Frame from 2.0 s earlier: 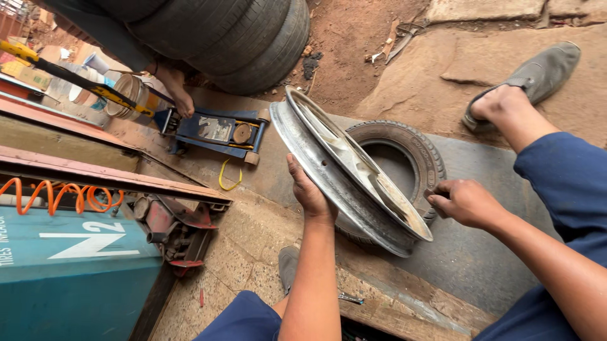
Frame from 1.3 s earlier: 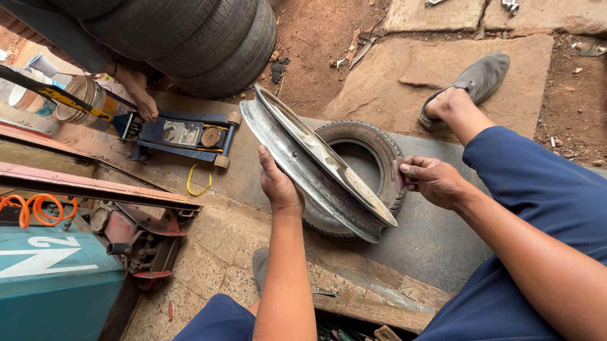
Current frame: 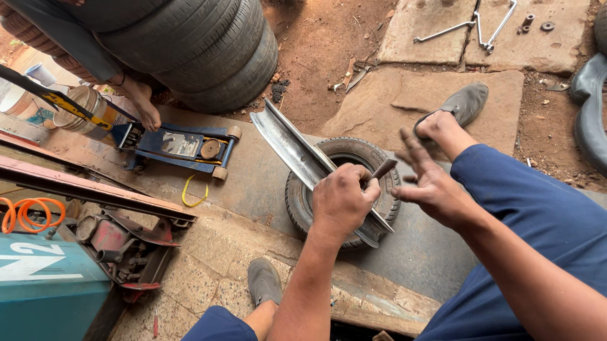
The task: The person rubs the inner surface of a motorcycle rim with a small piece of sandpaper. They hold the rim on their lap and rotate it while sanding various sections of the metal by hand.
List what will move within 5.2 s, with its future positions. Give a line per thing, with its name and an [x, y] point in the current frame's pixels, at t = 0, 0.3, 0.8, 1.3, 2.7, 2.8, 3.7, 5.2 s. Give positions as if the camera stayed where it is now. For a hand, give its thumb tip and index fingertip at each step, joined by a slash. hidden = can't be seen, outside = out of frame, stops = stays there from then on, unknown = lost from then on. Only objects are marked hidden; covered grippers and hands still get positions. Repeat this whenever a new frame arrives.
silver motorcycle wheel rim: [320, 172] [320, 172] [320, 172] [320, 172] [320, 172] [320, 172] [320, 172] [302, 174]
small piece of reddish-brown sandpaper: [383, 170] [386, 173] [395, 181] [390, 172] [377, 168] [378, 168] [344, 168] hidden
left hand: [375, 180]/[367, 180] [376, 181]/[369, 181] [373, 171]/[381, 172] [376, 169]/[383, 164] [368, 164]/[369, 165] [370, 164]/[371, 164] [332, 163]/[334, 165] [265, 162]/[283, 150]
right hand: [398, 192]/[404, 139] [400, 196]/[402, 136] [400, 184]/[399, 169] [401, 171]/[393, 174] [381, 187]/[378, 176] [378, 188]/[374, 181] [344, 168]/[341, 167] [283, 158]/[288, 162]

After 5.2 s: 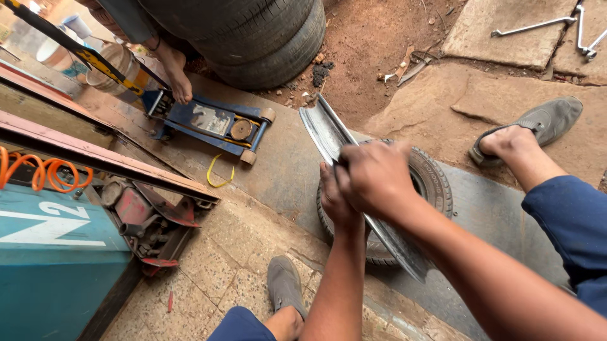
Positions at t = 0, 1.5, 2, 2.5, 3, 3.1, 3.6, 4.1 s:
left hand: [318, 167]/[340, 153] [311, 175]/[331, 163] [334, 177]/[321, 165] [317, 179]/[324, 163] [310, 179]/[323, 157] [315, 174]/[325, 158] [323, 177]/[314, 167] [323, 177]/[324, 163]
right hand: [345, 168]/[348, 172] [324, 186]/[338, 183] [315, 176]/[320, 174] [303, 148]/[310, 147] [310, 145]/[314, 150] [310, 167]/[320, 167] [326, 185]/[336, 179] [372, 227]/[363, 209]

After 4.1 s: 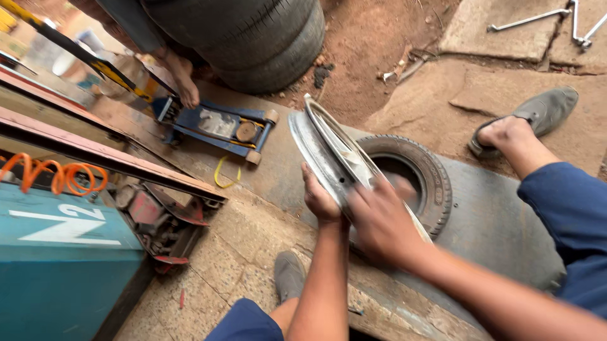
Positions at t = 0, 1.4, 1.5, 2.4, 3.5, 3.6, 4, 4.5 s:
left hand: [316, 172]/[318, 159] [309, 161]/[329, 145] [310, 161]/[329, 148] [310, 160]/[328, 145] [309, 161]/[330, 146] [310, 160]/[330, 145] [313, 156]/[329, 143] [308, 162]/[331, 147]
right hand: [360, 213]/[350, 197] [373, 217]/[372, 216] [371, 209]/[377, 211] [362, 207]/[367, 202] [346, 189]/[351, 190] [359, 207]/[361, 204] [364, 205]/[366, 201] [360, 205]/[361, 199]

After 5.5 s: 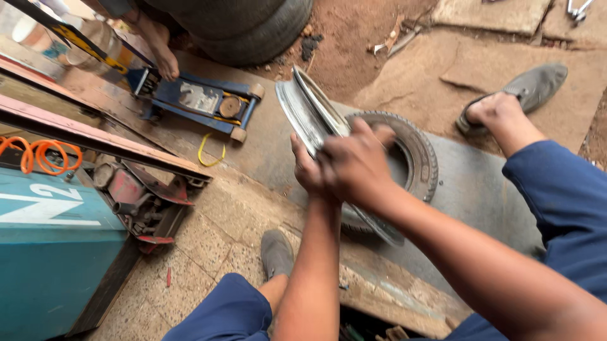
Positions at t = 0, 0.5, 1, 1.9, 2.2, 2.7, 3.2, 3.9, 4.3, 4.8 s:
silver motorcycle wheel rim: [341, 156] [341, 157] [347, 160] [342, 162] [344, 166] [353, 171] [351, 176] [347, 170] [345, 167] [353, 171]
left hand: [290, 138]/[316, 131] [290, 138]/[315, 122] [294, 147]/[320, 138] [286, 154]/[306, 137] [291, 154]/[314, 138] [293, 155]/[317, 139] [297, 160]/[312, 143] [303, 156]/[316, 142] stops
right hand: [320, 156]/[325, 154] [318, 148]/[326, 151] [315, 139]/[317, 138] [292, 128]/[299, 127] [289, 118]/[293, 117] [293, 105]/[295, 107] [296, 121]/[297, 122] [296, 138]/[298, 136] [303, 145]/[301, 133] [285, 122]/[289, 120]

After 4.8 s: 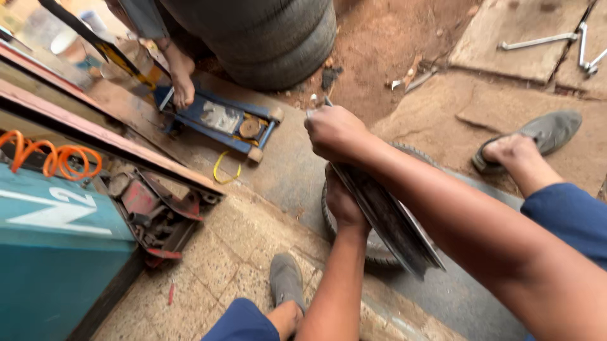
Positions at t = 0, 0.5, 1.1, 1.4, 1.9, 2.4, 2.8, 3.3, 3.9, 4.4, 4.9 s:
silver motorcycle wheel rim: [377, 190] [376, 193] [372, 191] [376, 170] [382, 176] [390, 171] [385, 181] [382, 177] [376, 172] [379, 162] [391, 167]
small piece of reddish-brown sandpaper: hidden hidden hidden [413, 249] [429, 241] [481, 207] [462, 215] [464, 245] [448, 206] [458, 201] [462, 200]
left hand: [330, 170]/[343, 154] [329, 172]/[343, 157] [355, 167]/[345, 160] [330, 155]/[346, 139] [333, 160]/[354, 145] [348, 169]/[371, 158] [388, 186]/[407, 186] [396, 187]/[414, 192] [399, 192]/[417, 197] [400, 185]/[414, 191] [394, 201]/[413, 191]
right hand: [314, 137]/[318, 136] [314, 125]/[314, 125] [325, 157]/[328, 158] [419, 256]/[411, 245] [435, 251]/[432, 244] [483, 203]/[481, 199] [462, 210]/[462, 210] [463, 239]/[461, 238] [447, 201]/[446, 204] [459, 196]/[455, 198] [462, 197]/[456, 197]

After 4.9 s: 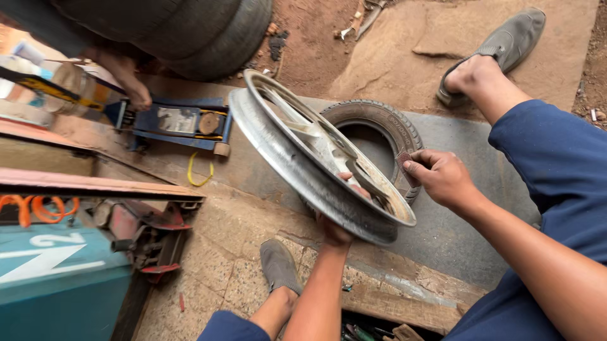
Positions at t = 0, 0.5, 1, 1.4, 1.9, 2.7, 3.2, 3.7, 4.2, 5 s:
silver motorcycle wheel rim: [321, 157] [316, 175] [310, 172] [309, 174] [311, 174] [312, 175] [312, 175] [312, 170] [315, 170] [305, 173]
small piece of reddish-brown sandpaper: [409, 169] [396, 184] [297, 200] [300, 198] [302, 196] hidden hidden [282, 181] hidden hidden
left hand: [333, 192]/[349, 177] [265, 163]/[298, 148] [280, 164]/[296, 154] [283, 166]/[300, 155] [295, 168]/[307, 157] [296, 175]/[309, 161] [302, 175]/[314, 163] [306, 172]/[317, 162] [324, 168]/[322, 164] [304, 171]/[312, 162]
right hand: [407, 166]/[404, 167] [396, 183]/[395, 172] [297, 207]/[306, 200] [299, 204]/[314, 203] [299, 201]/[310, 201] [280, 186]/[292, 185] [289, 198]/[296, 194] [282, 186]/[287, 176] [271, 185]/[278, 182] [271, 210]/[289, 204]

